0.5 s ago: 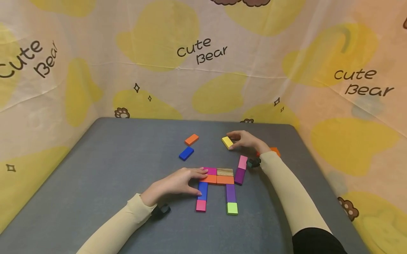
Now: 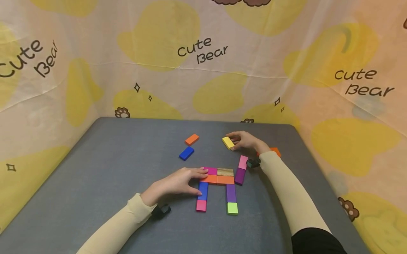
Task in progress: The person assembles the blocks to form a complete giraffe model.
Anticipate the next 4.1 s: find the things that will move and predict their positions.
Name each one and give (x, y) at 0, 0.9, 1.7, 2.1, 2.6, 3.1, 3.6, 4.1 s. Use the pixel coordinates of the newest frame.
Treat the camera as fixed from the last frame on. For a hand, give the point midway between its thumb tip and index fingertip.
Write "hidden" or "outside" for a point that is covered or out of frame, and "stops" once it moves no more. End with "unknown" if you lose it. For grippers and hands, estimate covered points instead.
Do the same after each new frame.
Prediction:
yellow rectangular block: (228, 143) (236, 142) (245, 146) (246, 147) stops
right hand: (227, 143) (235, 143) (244, 147) stops

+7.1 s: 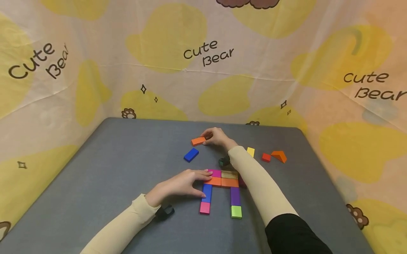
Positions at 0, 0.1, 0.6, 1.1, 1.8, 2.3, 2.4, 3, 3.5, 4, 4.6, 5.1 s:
orange rectangular block: (198, 141) (201, 141) (211, 142) (213, 145) (212, 145) (213, 146) (213, 145) (215, 143) (234, 136) (248, 138) (253, 141) (252, 142)
right hand: (200, 140) (202, 140) (213, 143) (216, 148) (210, 144) (210, 145) (210, 145) (212, 143) (232, 138) (246, 139) (251, 141) (250, 143)

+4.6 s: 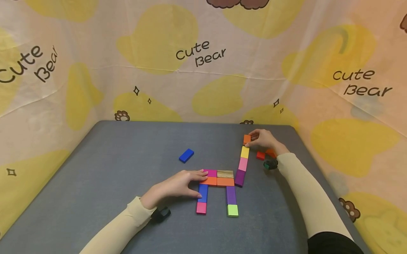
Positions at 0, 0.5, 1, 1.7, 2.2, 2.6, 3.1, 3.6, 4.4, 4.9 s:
right hand: (245, 140) (245, 142) (245, 142) (246, 141) (246, 141) (247, 141) (259, 142) (262, 152) (259, 156) (259, 157)

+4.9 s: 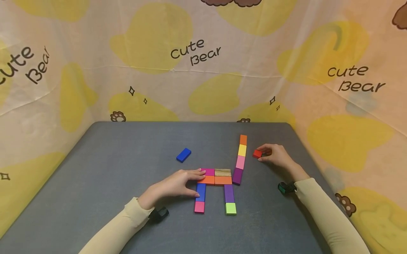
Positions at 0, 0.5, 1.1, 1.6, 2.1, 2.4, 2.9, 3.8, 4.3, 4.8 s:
small red square block: (258, 154) (257, 151) (252, 131) (246, 130) (245, 133) stops
right hand: (256, 155) (256, 151) (250, 133) (245, 130) (245, 133) (245, 134) (245, 134) (255, 132) (269, 142) (271, 147)

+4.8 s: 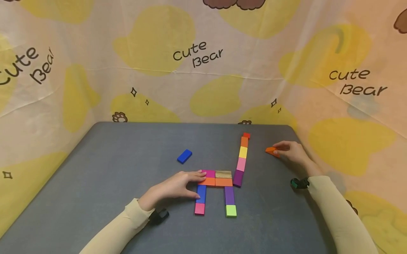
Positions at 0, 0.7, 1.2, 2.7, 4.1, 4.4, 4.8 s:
orange triangular block: (272, 150) (273, 146) (273, 146) (256, 137) stops
right hand: (272, 149) (271, 146) (270, 146) (254, 137) (240, 162) (238, 166) (237, 167)

